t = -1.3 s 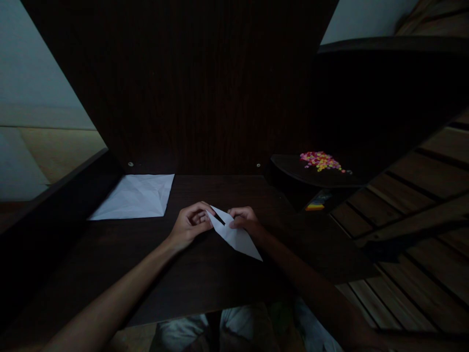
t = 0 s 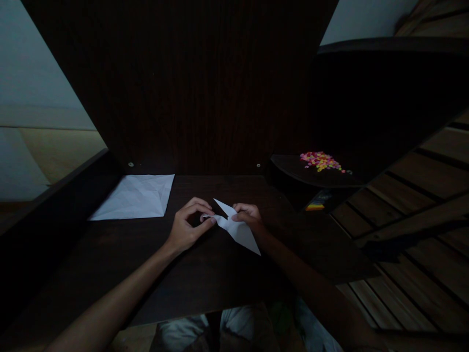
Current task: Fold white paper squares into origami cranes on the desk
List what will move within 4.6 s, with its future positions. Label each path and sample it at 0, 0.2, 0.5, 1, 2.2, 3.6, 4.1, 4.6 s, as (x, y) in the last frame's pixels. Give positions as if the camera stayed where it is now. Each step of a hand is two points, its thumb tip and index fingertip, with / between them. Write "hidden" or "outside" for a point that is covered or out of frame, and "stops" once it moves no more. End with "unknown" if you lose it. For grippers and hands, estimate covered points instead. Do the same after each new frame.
partly folded white paper crane: (237, 230) (237, 228) (234, 227) (223, 230) (220, 235) (215, 243) (214, 245) (214, 237)
left hand: (215, 220)/(213, 217) (216, 219)/(213, 217) (213, 215)/(210, 215) (214, 212)/(213, 215) (222, 227)/(227, 229) (222, 236)/(223, 237) (222, 240)/(223, 242) (224, 228)/(220, 232)
right hand: (232, 217)/(237, 220) (232, 215)/(236, 218) (227, 216)/(230, 219) (222, 220)/(224, 221) (232, 214)/(229, 211) (233, 226)/(231, 217) (235, 226)/(230, 221) (233, 226)/(234, 217)

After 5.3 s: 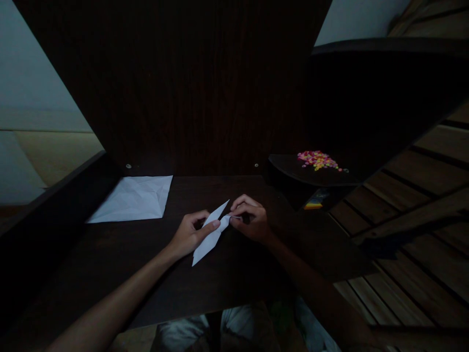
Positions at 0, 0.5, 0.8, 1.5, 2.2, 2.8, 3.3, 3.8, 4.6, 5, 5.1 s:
partly folded white paper crane: (211, 234) (210, 229) (213, 237) (213, 239) (212, 239) (211, 235) (211, 236) (210, 238) (209, 240) (208, 244) (206, 244)
right hand: (231, 219)/(230, 218) (227, 214)/(227, 216) (226, 216)/(226, 217) (226, 220)/(222, 217) (225, 224)/(227, 224) (227, 218)/(227, 222) (224, 220)/(225, 216) (222, 216)/(226, 221) (221, 223)/(227, 227) (223, 223)/(225, 229) (226, 220)/(224, 227)

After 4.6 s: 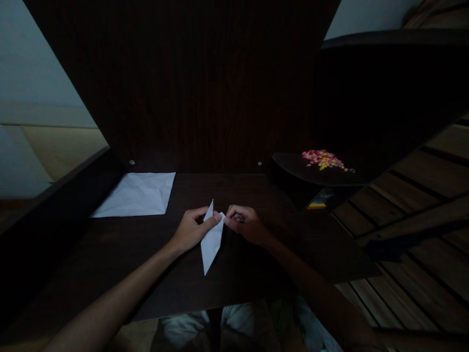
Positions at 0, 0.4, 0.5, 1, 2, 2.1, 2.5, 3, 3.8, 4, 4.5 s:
left hand: (222, 217)/(220, 222) (221, 219)/(219, 223) (220, 217)/(217, 222) (217, 211)/(219, 213) (220, 218)/(213, 223) (220, 218)/(214, 222) (222, 219)/(219, 222) stops

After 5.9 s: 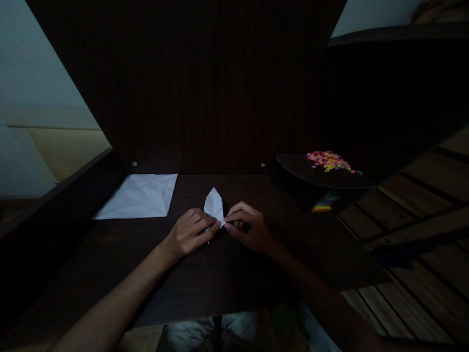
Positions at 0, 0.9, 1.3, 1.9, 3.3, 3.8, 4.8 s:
right hand: (227, 227)/(225, 225) (226, 228)/(228, 227) (225, 228)/(231, 223) (231, 225)/(234, 222) (227, 226)/(229, 225) (226, 226)/(231, 223) (226, 226)/(227, 225)

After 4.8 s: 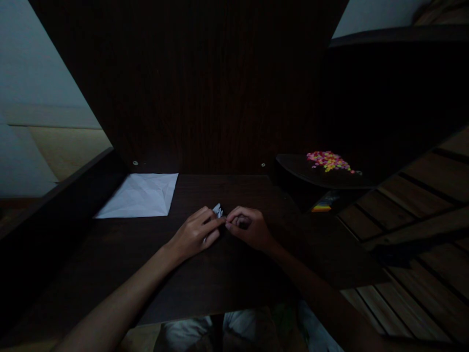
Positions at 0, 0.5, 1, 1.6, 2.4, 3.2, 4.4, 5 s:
partly folded white paper crane: (218, 212) (220, 221) (224, 237) (223, 240) (236, 226) stops
left hand: (218, 228)/(227, 222) (220, 227)/(227, 221) (222, 217)/(217, 203) (223, 220)/(214, 198) (224, 225)/(228, 221) (221, 221)/(222, 217) (224, 223)/(225, 223) (223, 223)/(224, 225)
right hand: (227, 225)/(228, 225) (225, 223)/(225, 222) (229, 217)/(230, 219) (230, 224)/(229, 223) (231, 216)/(237, 209) (230, 217)/(234, 211) (231, 216)/(227, 214) (232, 213)/(227, 215)

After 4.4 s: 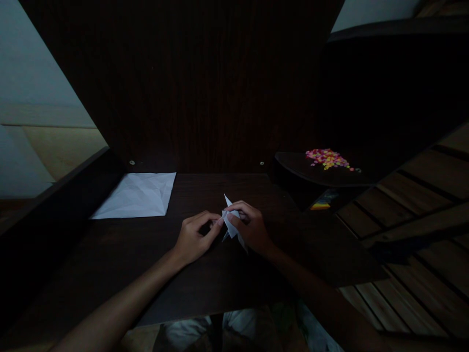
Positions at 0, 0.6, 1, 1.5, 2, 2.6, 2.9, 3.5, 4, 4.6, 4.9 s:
partly folded white paper crane: (232, 223) (232, 223) (230, 221) (224, 216) (230, 217) (231, 217) (232, 218) (232, 220) (232, 223) stops

